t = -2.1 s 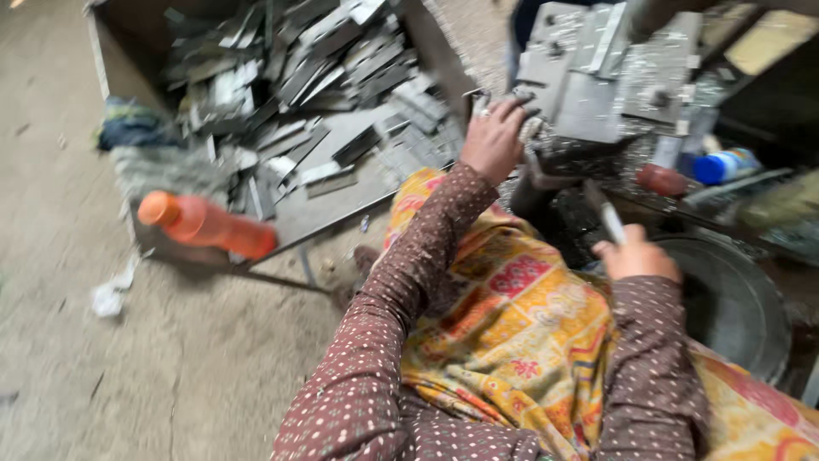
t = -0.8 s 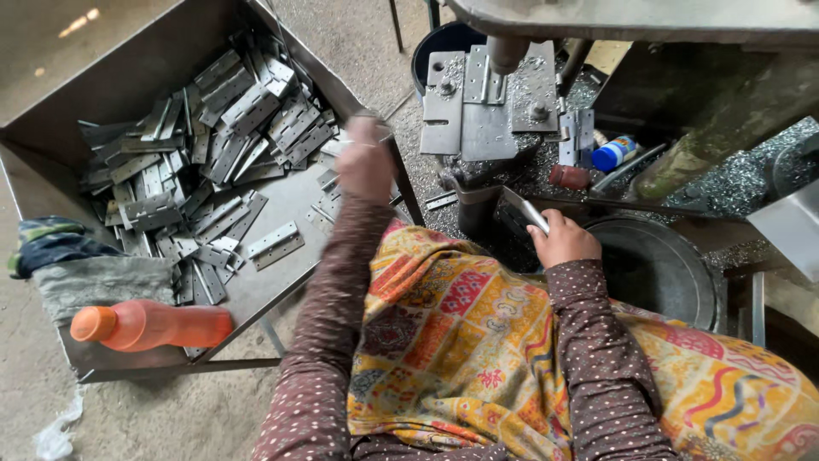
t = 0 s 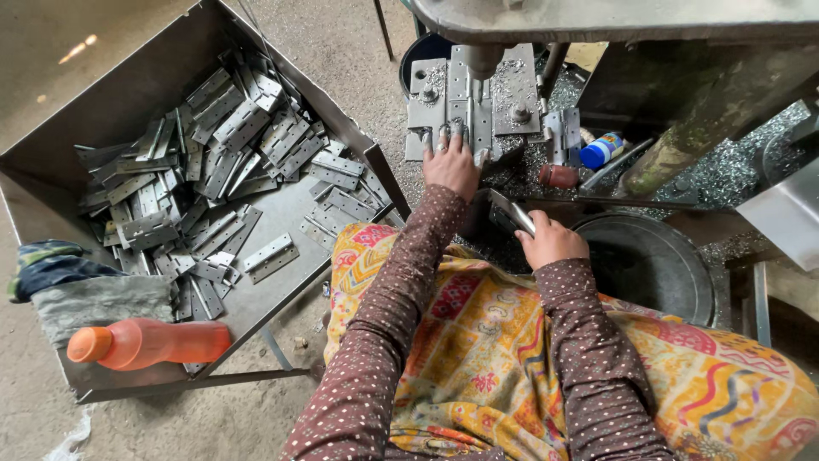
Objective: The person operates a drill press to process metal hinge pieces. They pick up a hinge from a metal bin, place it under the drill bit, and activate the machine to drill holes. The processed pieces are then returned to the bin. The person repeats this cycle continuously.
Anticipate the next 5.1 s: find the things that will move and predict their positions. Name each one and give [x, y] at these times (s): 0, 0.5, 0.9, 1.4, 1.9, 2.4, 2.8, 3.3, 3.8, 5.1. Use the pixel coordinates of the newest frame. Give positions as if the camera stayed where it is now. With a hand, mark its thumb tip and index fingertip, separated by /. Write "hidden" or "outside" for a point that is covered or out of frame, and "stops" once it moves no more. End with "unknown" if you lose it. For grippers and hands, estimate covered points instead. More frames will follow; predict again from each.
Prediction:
drill press feed lever: [514, 213] [514, 233] [517, 217] [515, 222] [515, 223] [512, 230] [516, 222] [515, 222] [512, 231] [506, 222]
steel hinge: [470, 125] [470, 124] [469, 112] [467, 111] [470, 97] [469, 98] [469, 86] [468, 82] [468, 83] [450, 137]
left hand: [482, 156]/[463, 150] [469, 161]/[462, 148] [463, 152]/[462, 144] [461, 146]/[461, 139] [465, 133]/[462, 131] [469, 139]/[460, 139] [465, 127]/[457, 130] [464, 121]/[458, 122] [468, 126]/[455, 124] [442, 160]/[423, 139]
right hand: [517, 233]/[533, 216] [519, 280]/[534, 239] [519, 257]/[543, 232] [520, 264]/[543, 243] [516, 276]/[541, 245] [512, 280]/[534, 241] [519, 274]/[542, 242] [517, 275]/[541, 242] [522, 268]/[537, 247] [509, 249]/[529, 245]

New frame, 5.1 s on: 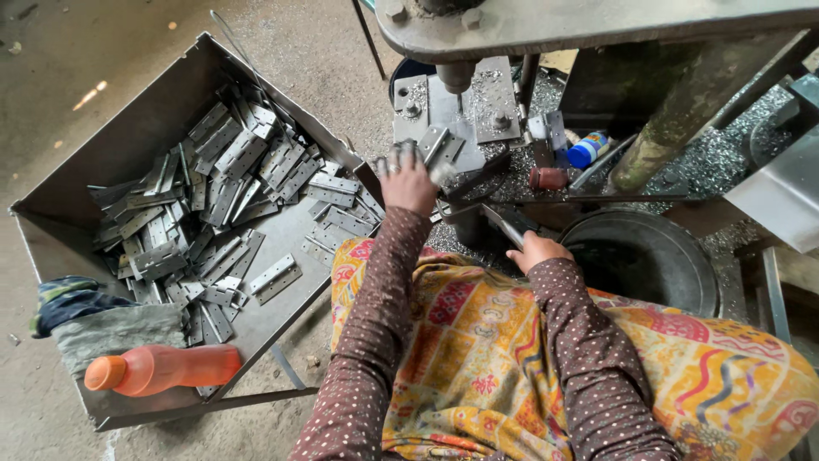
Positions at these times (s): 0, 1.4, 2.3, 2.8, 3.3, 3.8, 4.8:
drill press feed lever: [504, 227] [509, 236] [510, 222] [512, 231] [510, 236] [514, 230] [564, 213]
steel hinge: [439, 149] [454, 138] [452, 122] [453, 122] [454, 113] [452, 98] [449, 96]
left hand: [435, 171]/[415, 153] [456, 167]/[451, 158] [452, 153]/[450, 144] [452, 159]/[452, 154] [454, 149]/[455, 146] [453, 135]/[452, 139] [292, 284]/[279, 269]
right hand: [509, 253]/[529, 248] [517, 289]/[539, 251] [515, 268]/[539, 239] [515, 287]/[539, 246] [513, 285]/[535, 262] [516, 288]/[543, 243] [573, 230]/[597, 227]

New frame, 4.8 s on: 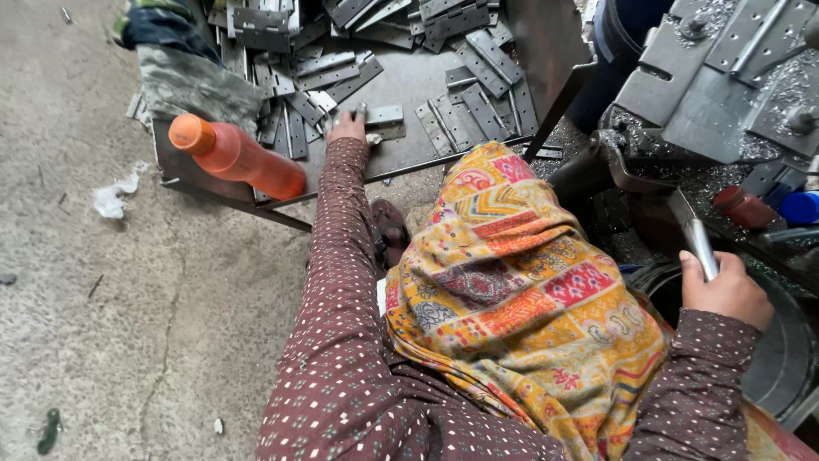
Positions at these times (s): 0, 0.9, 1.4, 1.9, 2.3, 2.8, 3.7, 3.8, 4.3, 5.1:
drill press feed lever: [694, 237] [687, 235] [655, 220] [643, 210] [639, 208] [640, 213] [618, 228] [615, 225] [634, 214] [613, 223]
steel hinge: [758, 35] [758, 35] [758, 35] [758, 35] [758, 35] [755, 18] [746, 4] hidden hidden hidden
steel hinge: [377, 123] [384, 142] [414, 115] [664, 113] [678, 103] [690, 89] [696, 65] [696, 64] [716, 46] [725, 30]
left hand: [369, 133]/[363, 109] [384, 120]/[379, 97] [405, 96]/[410, 74] [596, 122]/[608, 89] [613, 146]/[628, 112] [640, 133]/[635, 112] [644, 102]/[646, 92] [639, 105]/[641, 97] [647, 97]/[644, 94] [662, 72]/[654, 72]
right hand: [689, 259]/[714, 271] [678, 252]/[702, 266] [645, 241]/[668, 248] [632, 230]/[656, 233] [629, 230]/[652, 236] [633, 236]/[657, 245] [593, 273]/[642, 255] [599, 266]/[636, 245] [603, 263]/[643, 254] [614, 245]/[644, 255]

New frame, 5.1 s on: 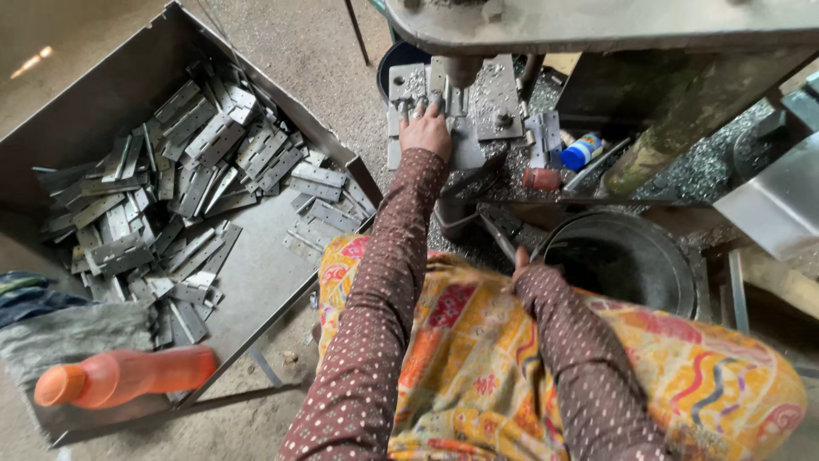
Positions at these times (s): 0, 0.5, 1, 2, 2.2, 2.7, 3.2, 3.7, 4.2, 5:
drill press feed lever: [498, 234] [494, 212] [490, 212] [493, 213] [497, 216] [500, 233] [499, 232] [501, 224] [501, 218] [523, 210]
steel hinge: [448, 88] [456, 144] [441, 145] [451, 132] [452, 131] [450, 130] [446, 117] [448, 98] [449, 97] [446, 88]
left hand: [443, 124]/[442, 126] [446, 186]/[446, 168] [425, 144]/[411, 138] [463, 159]/[442, 147] [467, 160]/[445, 147] [460, 163]/[443, 150] [444, 150]/[440, 142] [449, 133]/[446, 127] [444, 142]/[445, 137] [344, 170]/[330, 158]
right hand: [509, 250]/[536, 244] [499, 230]/[520, 209] [494, 231]/[513, 212] [499, 234]/[517, 225] [504, 244]/[523, 230] [506, 273]/[527, 249] [503, 284]/[524, 240] [505, 271]/[528, 243] [508, 262]/[532, 238] [525, 229]/[545, 216]

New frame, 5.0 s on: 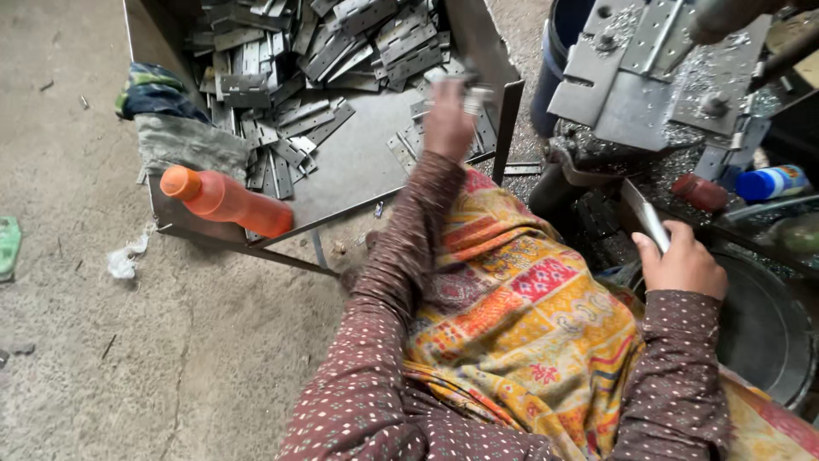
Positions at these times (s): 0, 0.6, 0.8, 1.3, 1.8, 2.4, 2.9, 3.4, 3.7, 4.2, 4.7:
drill press feed lever: [646, 215] [662, 228] [652, 223] [622, 208] [610, 200] [607, 201] [611, 204] [616, 207] [598, 222] [611, 213] [609, 212]
steel hinge: [659, 41] [659, 41] [659, 41] [659, 41] [659, 41] [659, 41] [659, 41] [664, 26] [666, 14] [657, 17] hidden
steel hinge: [408, 149] [421, 150] [423, 152] [403, 143] [551, 115] [606, 108] [610, 115] [622, 94] [619, 87] [623, 75] [625, 71]
left hand: [479, 92]/[471, 73] [404, 114]/[400, 101] [407, 131]/[414, 122] [387, 125]/[385, 120] [505, 120]/[508, 104] [594, 149]/[587, 111] [597, 160]/[587, 131] [607, 144]/[597, 116] [594, 130]/[587, 117] [598, 116]/[591, 113] [594, 112]/[594, 104]
right hand: [637, 235]/[668, 232] [662, 245]/[685, 253] [650, 239]/[674, 248] [615, 231]/[639, 230] [604, 224]/[628, 226] [601, 225]/[625, 228] [606, 229]/[631, 232] [609, 236]/[637, 233] [575, 276]/[620, 248] [594, 259]/[633, 245] [593, 256]/[633, 243]

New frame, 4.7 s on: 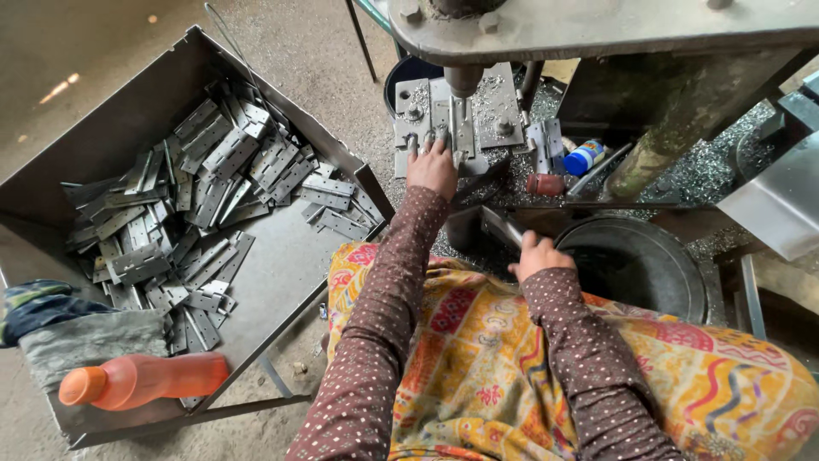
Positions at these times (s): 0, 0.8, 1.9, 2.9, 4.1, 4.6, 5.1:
steel hinge: [452, 124] [451, 104] [464, 163] [444, 150] [450, 126] [452, 112] [452, 107]
left hand: [450, 159]/[447, 153] [447, 139]/[445, 140] [451, 170]/[439, 161] [457, 175]/[439, 161] [448, 155]/[446, 145] [464, 148]/[450, 145] [454, 149]/[446, 147]
right hand: [512, 267]/[535, 242] [510, 273]/[533, 245] [501, 242]/[522, 237] [502, 242]/[522, 239] [511, 296]/[531, 250] [510, 272]/[530, 242] [510, 267]/[532, 236]

